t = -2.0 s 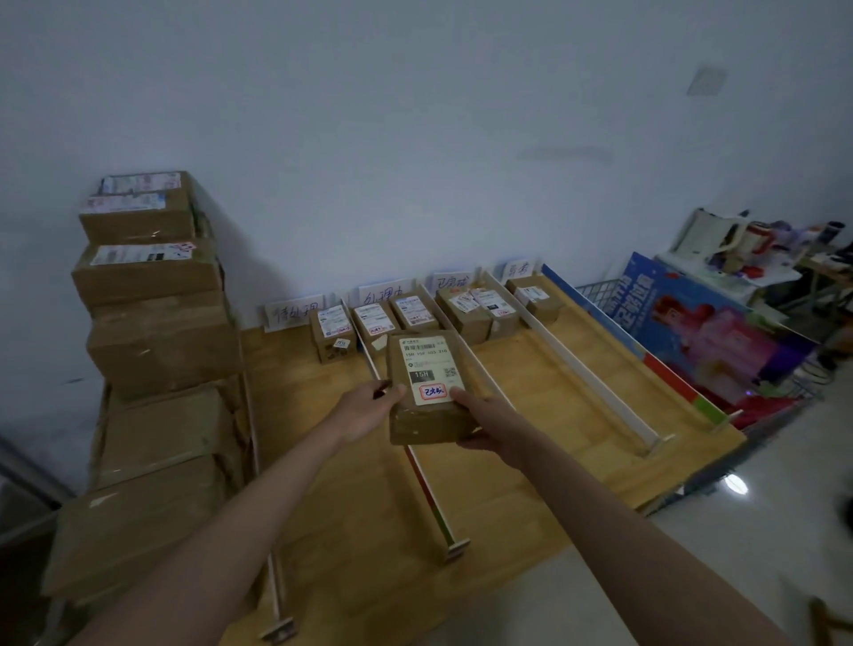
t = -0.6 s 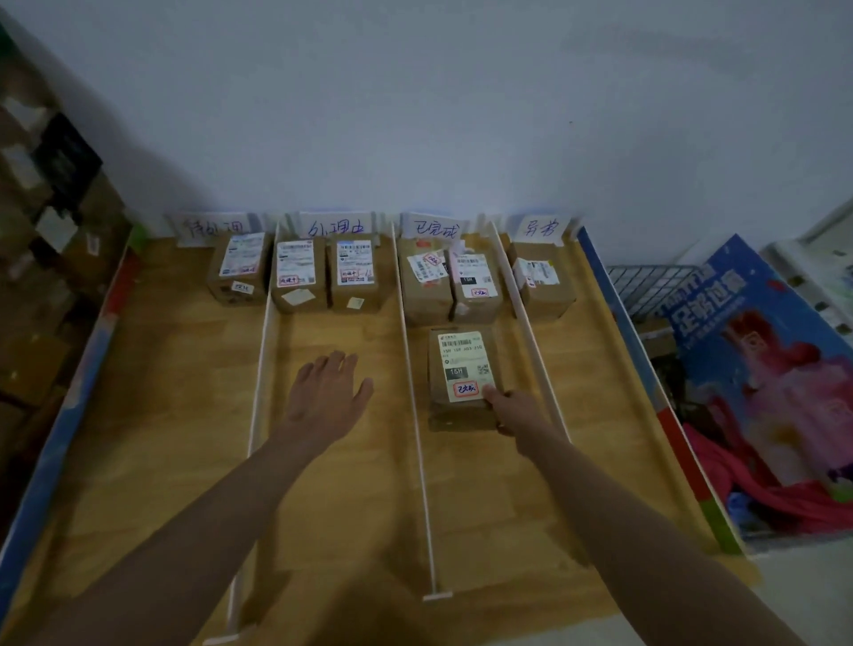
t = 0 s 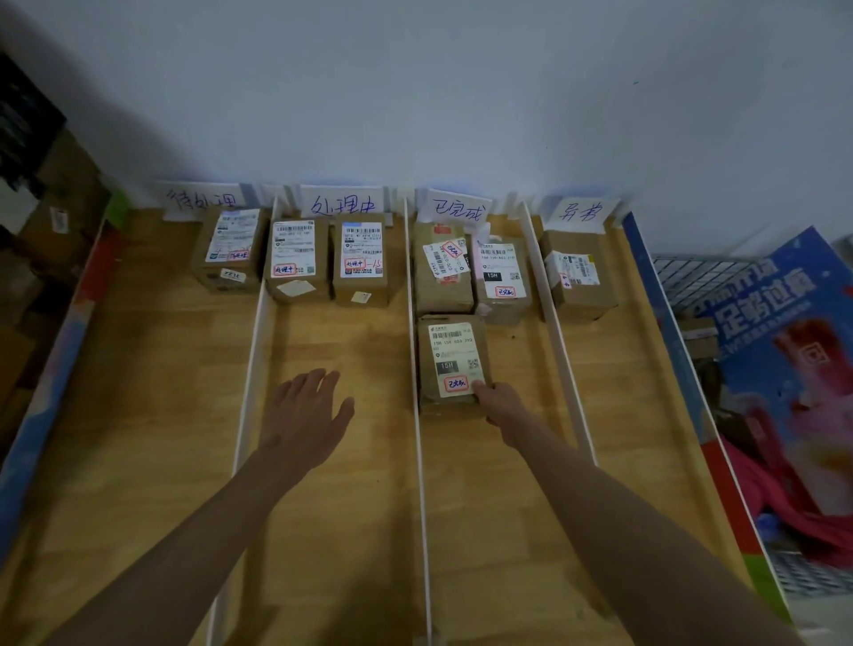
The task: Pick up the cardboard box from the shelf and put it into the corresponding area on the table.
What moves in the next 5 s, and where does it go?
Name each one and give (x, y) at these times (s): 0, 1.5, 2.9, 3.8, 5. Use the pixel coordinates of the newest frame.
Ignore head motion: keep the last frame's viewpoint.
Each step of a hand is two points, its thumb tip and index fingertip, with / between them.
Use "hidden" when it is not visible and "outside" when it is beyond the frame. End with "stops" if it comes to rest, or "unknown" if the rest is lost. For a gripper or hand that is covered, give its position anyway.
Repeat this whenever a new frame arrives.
cardboard box with white 15H label: outside outside outside outside (331, 588)
left hand: (348, 396)/(334, 367) outside outside outside (88, 613)/(112, 533)
right hand: (474, 384)/(474, 394) outside outside outside outside

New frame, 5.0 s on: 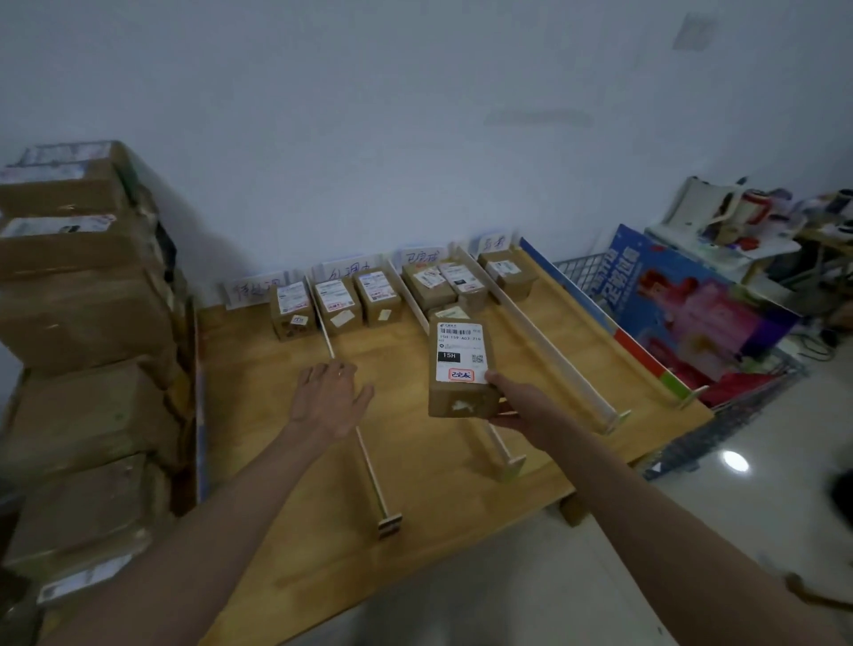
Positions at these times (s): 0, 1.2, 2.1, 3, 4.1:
cardboard box with white 15H label: (461, 368) (518, 323) (498, 315) stops
left hand: (369, 382)/(352, 372) (470, 331)/(452, 333) (462, 318)/(444, 314) (379, 378)/(349, 370) outside
right hand: (484, 375)/(481, 391) (538, 323)/(537, 335) (518, 307)/(520, 312) (449, 341)/(438, 324) (140, 336)/(163, 323)

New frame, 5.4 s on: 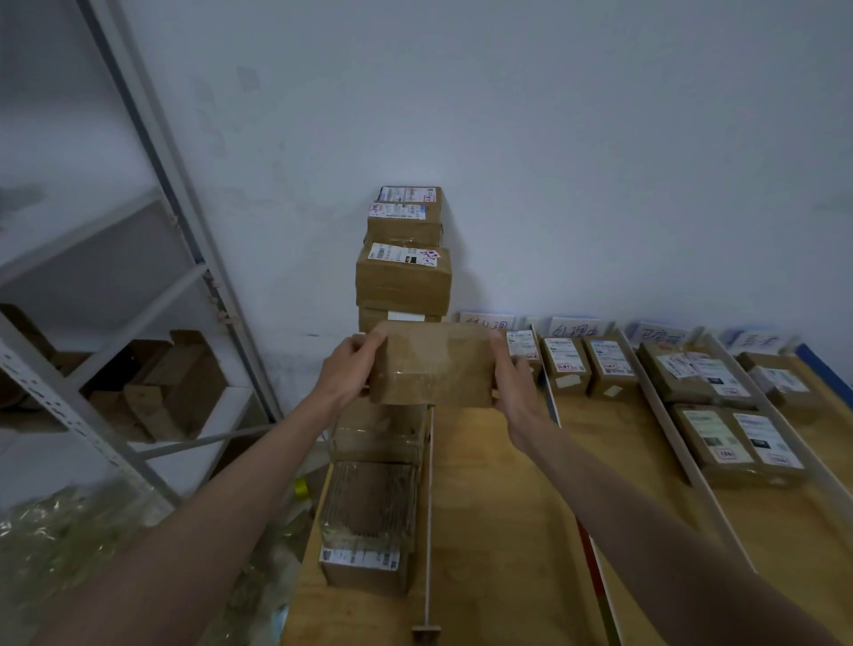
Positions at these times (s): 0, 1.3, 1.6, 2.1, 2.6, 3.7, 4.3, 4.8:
long cardboard box marked 2-5: (432, 364) (535, 432) (631, 458) (852, 538) outside (754, 503) stops
left hand: (382, 328)/(375, 343) (530, 385)/(503, 358) (585, 428)/(564, 396) (766, 510)/(722, 467) (799, 537)/(751, 498) (721, 496)/(684, 474) (727, 477)/(687, 452) (662, 507)/(614, 472)
right hand: (492, 329)/(489, 357) (572, 467)/(565, 466) (661, 479)/(663, 486) outside outside (779, 525)/(786, 533) (845, 494)/(845, 483) (776, 494)/(768, 455)

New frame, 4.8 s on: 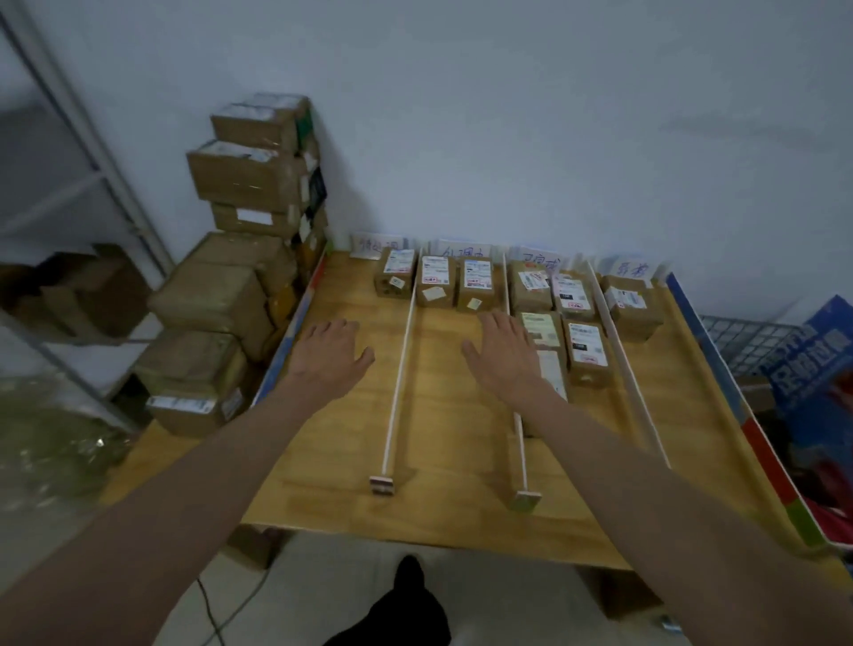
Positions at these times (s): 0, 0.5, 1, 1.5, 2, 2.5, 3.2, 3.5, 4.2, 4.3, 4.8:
cardboard box with 032 label: (213, 304) (213, 304) (213, 304) (231, 306) (211, 308) (234, 319) (282, 308) (360, 333) (556, 455) (578, 465) (638, 417)
left hand: (373, 346)/(354, 325) (199, 320)/(187, 306) (154, 275)/(146, 268) (178, 285)/(174, 293) (126, 241)/(159, 274) (165, 314)/(166, 270) (231, 288)/(241, 257) (298, 295)/(307, 291) (466, 409)/(460, 392) (483, 419)/(474, 401) (546, 382)/(531, 373)
right hand: (465, 338)/(479, 314) (320, 308)/(338, 286) (229, 279)/(262, 278) (216, 288)/(227, 307) (201, 309)/(217, 294) (241, 290)/(244, 300) (264, 305)/(286, 323) (349, 339)/(363, 353) (561, 475)/(572, 496) (588, 486)/(597, 505) (649, 432)/(647, 453)

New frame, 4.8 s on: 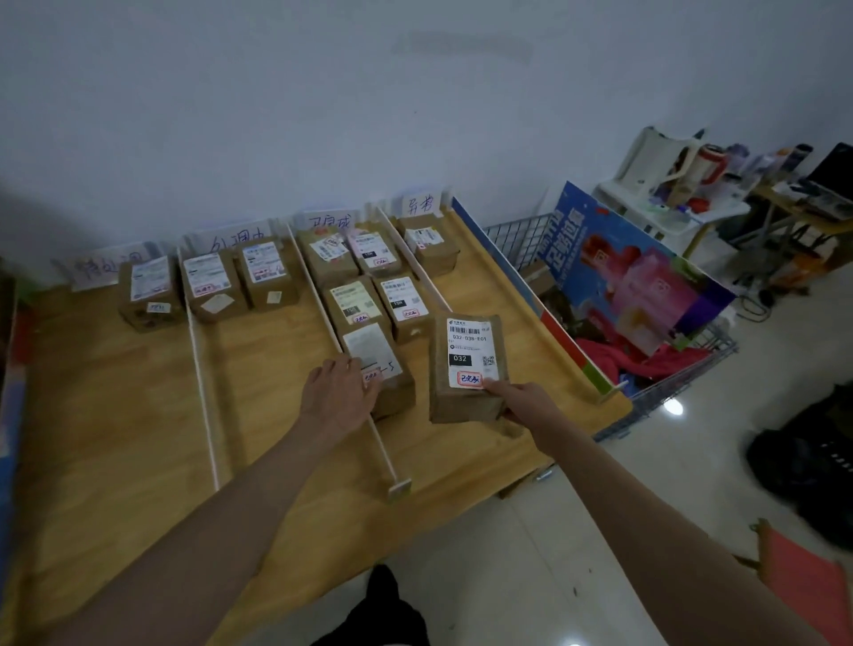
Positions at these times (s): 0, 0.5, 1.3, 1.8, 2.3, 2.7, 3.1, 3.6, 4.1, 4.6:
cardboard box with 032 label: (468, 368) (447, 350) (428, 336) (427, 331) stops
left hand: (375, 374)/(359, 367) (385, 347)/(367, 340) (395, 356)/(373, 338) (394, 353)/(367, 336) (344, 310)/(318, 305) (216, 370)/(177, 366) outside outside outside outside
right hand: (481, 381)/(486, 397) (458, 360)/(469, 371) (449, 346)/(450, 352) (447, 333)/(453, 341) (414, 274)/(410, 259) (311, 305)/(306, 284) (152, 405)/(158, 372) outside outside outside

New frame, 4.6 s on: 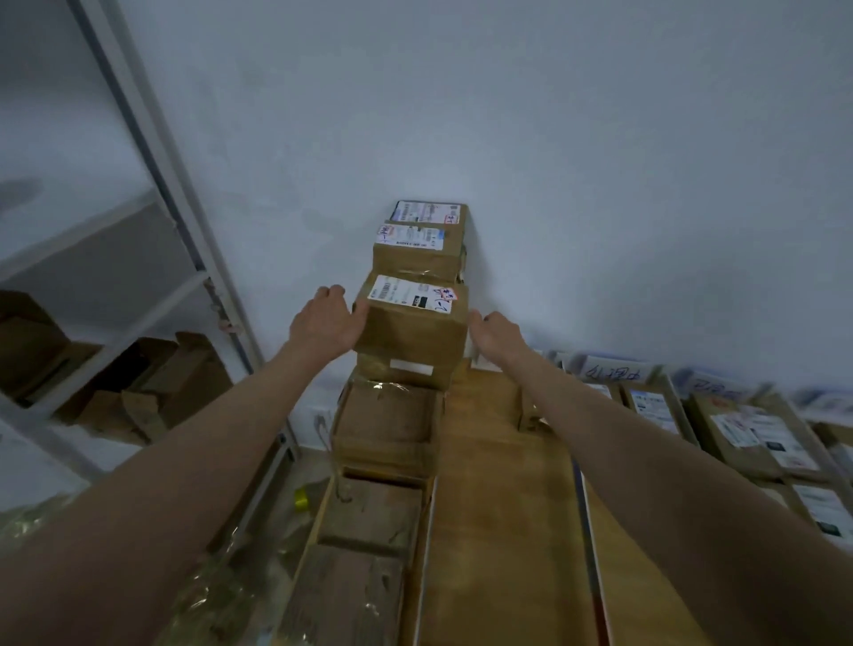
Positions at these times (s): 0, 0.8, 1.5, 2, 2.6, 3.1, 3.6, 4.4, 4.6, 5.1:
cardboard box marked 2-2: (412, 314) (420, 312) (444, 420) (578, 506) outside outside outside outside outside outside
left hand: (368, 294)/(340, 288) (372, 288)/(361, 291) (415, 345)/(421, 348) (517, 436)/(505, 413) (747, 639)/(717, 570) outside outside outside outside outside
right hand: (474, 308)/(479, 329) (466, 307)/(465, 321) (469, 415)/(461, 435) (630, 510)/(620, 543) outside outside outside outside outside outside

